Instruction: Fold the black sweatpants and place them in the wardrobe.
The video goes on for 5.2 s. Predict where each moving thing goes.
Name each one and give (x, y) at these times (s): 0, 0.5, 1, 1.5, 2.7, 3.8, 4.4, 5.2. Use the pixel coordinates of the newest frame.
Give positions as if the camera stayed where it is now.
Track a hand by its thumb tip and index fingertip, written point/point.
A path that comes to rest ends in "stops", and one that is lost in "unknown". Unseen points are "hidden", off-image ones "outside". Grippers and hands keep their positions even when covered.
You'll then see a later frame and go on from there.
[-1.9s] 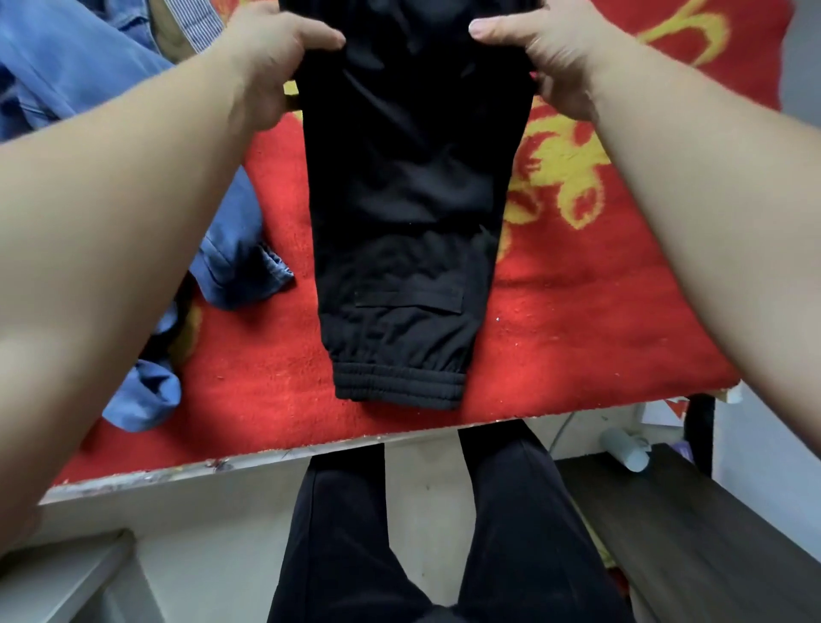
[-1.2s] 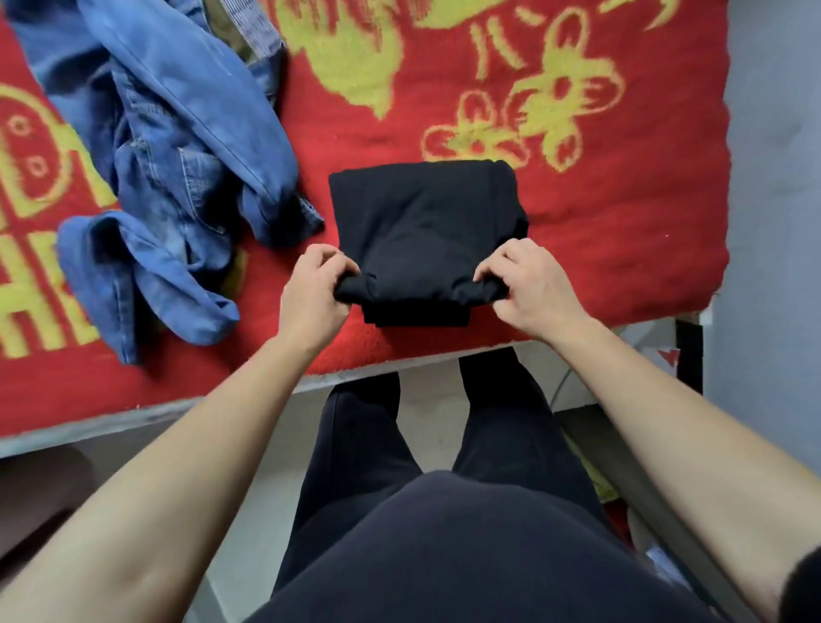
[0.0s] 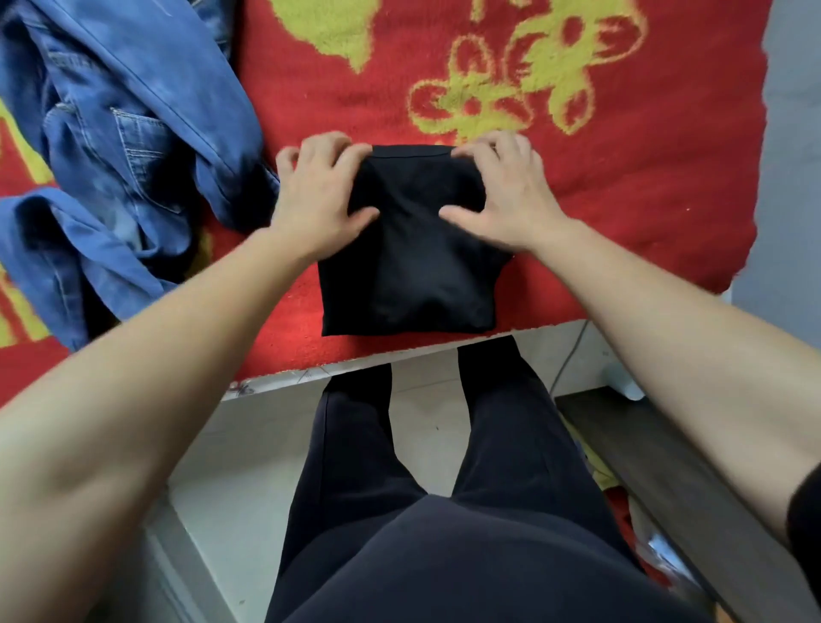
black sweatpants: (410, 241) (409, 255) (179, 2) hidden hidden hidden hidden hidden
left hand: (380, 216)/(363, 145) (366, 230)/(349, 199) (25, 117)/outside unknown
right hand: (444, 209)/(461, 154) (450, 222)/(456, 192) (344, 47)/outside unknown

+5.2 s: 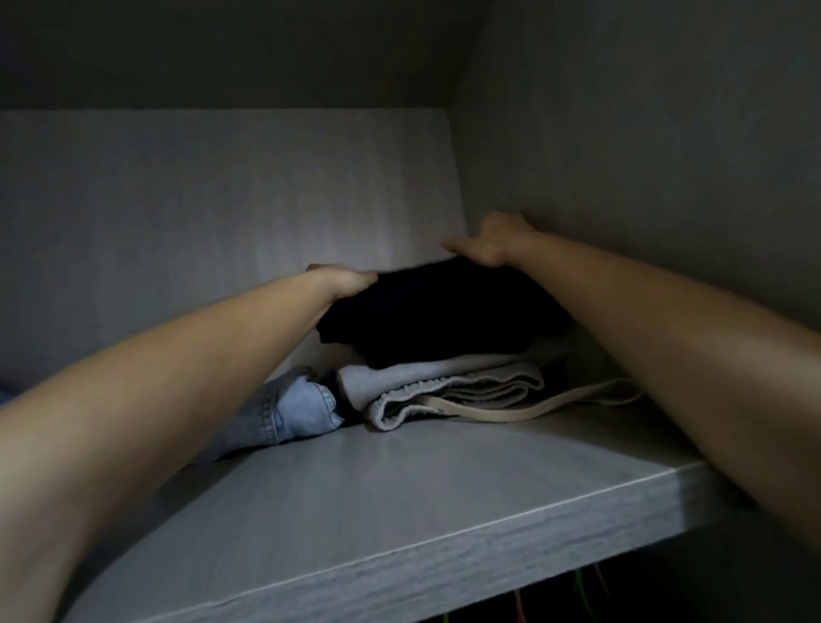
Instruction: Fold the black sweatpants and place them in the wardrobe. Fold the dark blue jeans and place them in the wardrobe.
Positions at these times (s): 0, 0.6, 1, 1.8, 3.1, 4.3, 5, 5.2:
black sweatpants: (443, 312) (442, 322) (383, 360) hidden hidden hidden hidden hidden
left hand: (383, 272)/(350, 280) (389, 264)/(381, 276) (314, 239)/(292, 149) unknown
right hand: (445, 234)/(485, 231) (437, 259)/(460, 261) (497, 243)/(523, 175) unknown

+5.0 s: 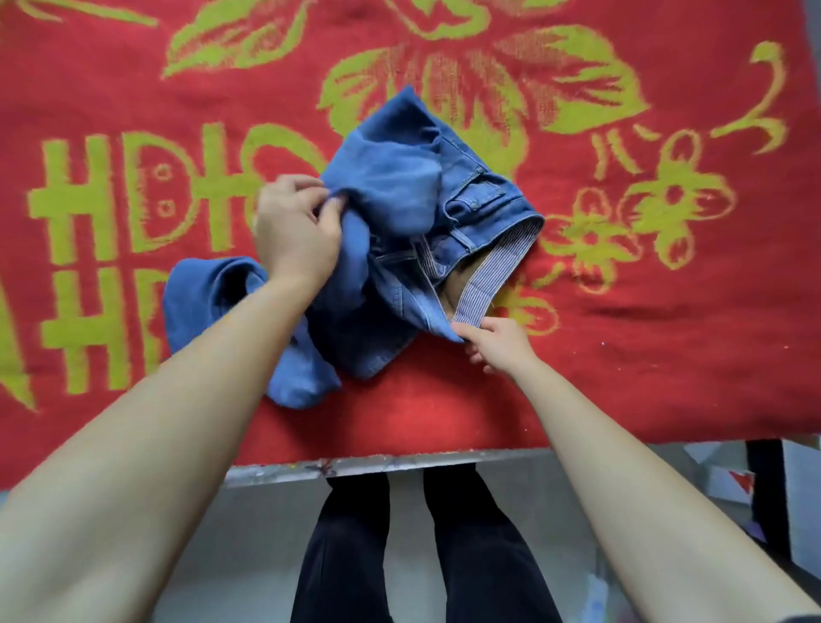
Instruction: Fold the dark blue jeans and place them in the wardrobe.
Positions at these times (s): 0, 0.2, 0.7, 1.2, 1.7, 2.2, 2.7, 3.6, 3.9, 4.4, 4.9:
blue denim jeans: (378, 251) (343, 234) (332, 238) (363, 246) hidden hidden hidden hidden (188, 76) (370, 365) (398, 347)
left hand: (336, 194)/(330, 203) (198, 167)/(154, 124) (419, 256)/(389, 200) (245, 293)/(268, 265) unknown
right hand: (450, 327)/(465, 342) (449, 340)/(478, 327) (507, 248)/(500, 234) (541, 244)/(568, 243) unknown

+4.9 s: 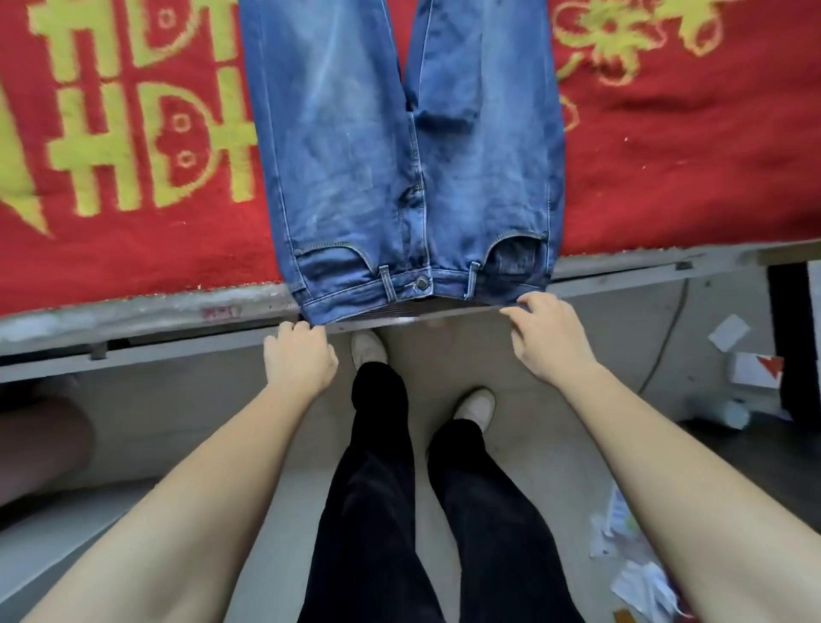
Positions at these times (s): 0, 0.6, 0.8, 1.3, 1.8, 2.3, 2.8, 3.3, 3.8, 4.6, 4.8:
blue denim jeans: (410, 135) (407, 163) (407, 163) (399, 179) (387, 126) (370, 147) (371, 140) (371, 140) (358, 97) (367, 105) (361, 76)
left hand: (321, 345)/(312, 341) (374, 263)/(354, 222) (376, 264)/(364, 227) (552, 282)/(507, 263) (431, 263)/(422, 275) (298, 309)/(297, 307) (281, 153)/(253, 121) (290, 150)/(269, 120) (310, 80)/(272, 111) (246, 27)/(245, 30) outside
right hand: (523, 346)/(510, 323) (467, 245)/(496, 204) (515, 196)/(527, 186) (551, 128)/(548, 156) (460, 84)/(449, 76) (277, 177)/(289, 139) (336, 81)/(346, 32) (338, 97)/(349, 54) outside outside outside

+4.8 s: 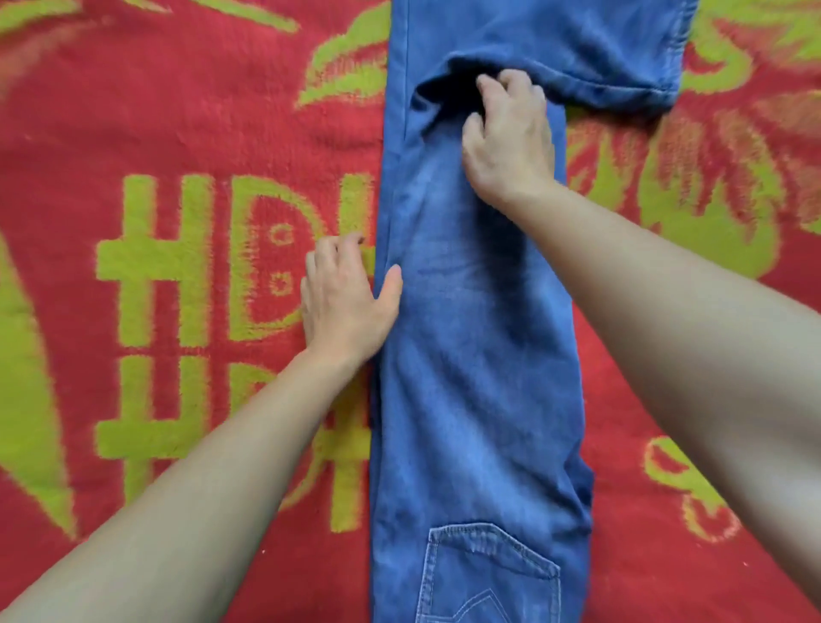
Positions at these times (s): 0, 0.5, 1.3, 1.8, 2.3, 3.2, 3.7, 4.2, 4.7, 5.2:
blue denim jeans: (481, 295) (476, 267) (478, 181) (469, 161) (468, 172) (478, 319) (476, 353) (471, 342) (473, 318) (473, 318)
left hand: (392, 265)/(357, 236) (448, 129)/(376, 37) (440, 91)/(378, 35) (420, 98)/(376, 40) (418, 101)/(377, 44) (339, 152)/(338, 140) (427, 187)/(409, 237) (413, 205)/(377, 172) (445, 121)/(429, 67) (448, 121)/(430, 61)
right hand: (481, 114)/(483, 88) outside outside outside outside (529, 205)/(500, 180) (525, 261)/(497, 235) (530, 215)/(513, 192) (495, 131)/(517, 73) (493, 129)/(517, 69)

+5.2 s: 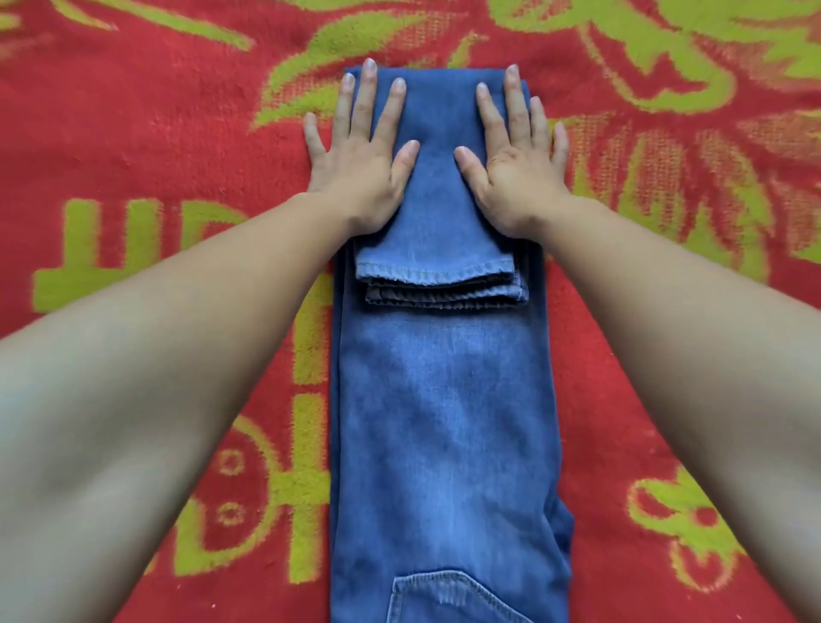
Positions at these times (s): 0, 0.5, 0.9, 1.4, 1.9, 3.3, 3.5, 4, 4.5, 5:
blue denim jeans: (446, 353) (446, 368) (451, 385) (453, 556) (443, 533) (472, 397) (471, 462) (454, 497) stops
left hand: (412, 145)/(392, 81) (387, 217)/(374, 194) (386, 226)/(376, 170) (340, 417)/(359, 406) (378, 509)/(374, 449) (418, 312)/(414, 245) (388, 471)/(377, 375) (311, 585)/(354, 540) (410, 596)/(412, 522) (411, 564)/(412, 497)
right hand: (460, 153)/(485, 89) (471, 204)/(493, 191) (525, 233)/(546, 172) (551, 413)/(543, 388) (511, 520)/(518, 456) (589, 342)/(592, 254) (577, 498)/(605, 396) outside/(526, 578) (459, 613)/(490, 534) (461, 610)/(554, 531)

